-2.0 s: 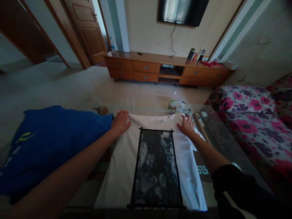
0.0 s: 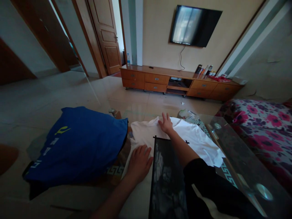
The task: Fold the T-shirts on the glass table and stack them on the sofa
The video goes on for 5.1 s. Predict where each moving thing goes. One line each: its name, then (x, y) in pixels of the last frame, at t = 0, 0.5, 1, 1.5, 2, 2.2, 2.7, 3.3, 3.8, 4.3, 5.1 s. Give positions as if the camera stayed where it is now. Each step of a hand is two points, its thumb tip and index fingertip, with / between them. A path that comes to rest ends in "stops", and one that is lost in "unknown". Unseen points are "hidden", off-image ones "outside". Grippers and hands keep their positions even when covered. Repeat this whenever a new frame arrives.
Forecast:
white T-shirt with dark print: (168, 173) (166, 169) (164, 173) (162, 174) (161, 174) (161, 173) (163, 177) (163, 177) (167, 177) (168, 177) (171, 179)
left hand: (151, 157)/(152, 149) (137, 146)/(136, 138) (134, 143)/(132, 135) (133, 145)/(129, 136) (131, 140)/(131, 139) (131, 142)/(133, 136) (130, 141)/(133, 137) (134, 142)/(132, 135) (133, 151)/(139, 151) (129, 153)/(133, 148) (145, 156)/(144, 142)
right hand: (160, 121)/(163, 114) (156, 120)/(157, 114) (138, 128)/(135, 119) (135, 124)/(135, 123) (137, 124)/(137, 122) (130, 126)/(132, 125) (129, 133)/(135, 132) (133, 127)/(134, 128) (150, 131)/(153, 127) (155, 138)/(156, 133) (174, 133)/(176, 128)

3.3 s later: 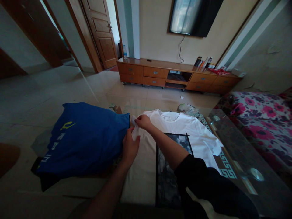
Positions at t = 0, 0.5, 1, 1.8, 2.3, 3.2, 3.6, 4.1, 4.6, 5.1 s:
white T-shirt with dark print: (167, 166) (170, 166) (171, 166) (174, 167) stops
left hand: (137, 136)/(135, 129) (137, 144)/(142, 143) (133, 145)/(137, 141) (149, 148)/(147, 135) (149, 148)/(147, 136) unknown
right hand: (136, 121)/(136, 122) (152, 124)/(155, 121) (157, 131)/(158, 126) (176, 126)/(177, 121) (218, 138)/(220, 139) unknown

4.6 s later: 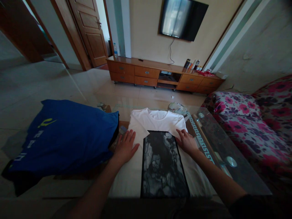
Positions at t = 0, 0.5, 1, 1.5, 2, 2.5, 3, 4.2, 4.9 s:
white T-shirt with dark print: (162, 159) (162, 160) (162, 160) (162, 161) (163, 162) (163, 165) (166, 172) (162, 169) (166, 178)
left hand: (137, 144)/(135, 133) (136, 142)/(135, 133) (141, 142)/(142, 133) (144, 145)/(144, 134) (136, 143)/(135, 133) (131, 150)/(128, 138) outside unknown
right hand: (176, 138)/(176, 130) (185, 140)/(183, 133) (176, 137)/(174, 129) (176, 142)/(173, 133) (184, 140)/(184, 130) (189, 145)/(190, 136) (214, 193)/(213, 204) outside (229, 200)/(215, 174)

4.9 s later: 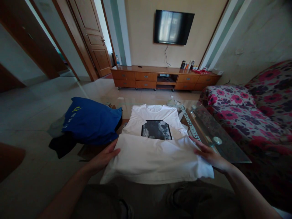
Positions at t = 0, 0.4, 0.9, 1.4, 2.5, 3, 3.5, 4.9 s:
white T-shirt with dark print: (156, 146) (156, 135) (156, 134) (156, 134) (156, 134) (156, 134) (156, 134) hidden
left hand: (120, 149)/(121, 139) (116, 143)/(117, 136) (119, 145)/(122, 137) (119, 142)/(120, 142) (119, 142)/(123, 139) (120, 140)/(119, 145) (121, 146)/(119, 133) unknown
right hand: (196, 150)/(191, 139) (203, 142)/(201, 138) (199, 146)/(194, 138) (197, 142)/(196, 142) (201, 141)/(201, 139) (204, 139)/(203, 138) (204, 138)/(203, 138) unknown

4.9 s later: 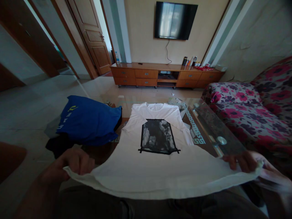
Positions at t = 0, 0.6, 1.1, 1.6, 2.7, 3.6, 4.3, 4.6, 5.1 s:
white T-shirt with dark print: hidden hidden (158, 141) (157, 137) (157, 135) (156, 136) (156, 134) (158, 132) (159, 129)

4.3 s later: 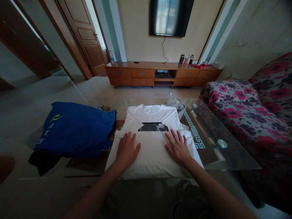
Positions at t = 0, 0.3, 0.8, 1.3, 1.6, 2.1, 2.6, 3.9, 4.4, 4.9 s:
white T-shirt with dark print: (153, 142) (154, 138) (156, 135) (155, 134) (155, 135) (154, 141) stops
left hand: (139, 144)/(137, 136) (138, 140)/(135, 131) (144, 146)/(144, 136) (149, 153)/(150, 141) (135, 149)/(133, 137) (128, 154)/(125, 143) (128, 143)/(124, 132) (135, 144)/(134, 133) (146, 154)/(146, 140) (147, 157)/(149, 143)
right hand: (167, 145)/(167, 134) (168, 142)/(168, 132) (162, 144)/(165, 135) (155, 151)/(154, 140) (175, 149)/(175, 138) (176, 153)/(178, 141) unknown

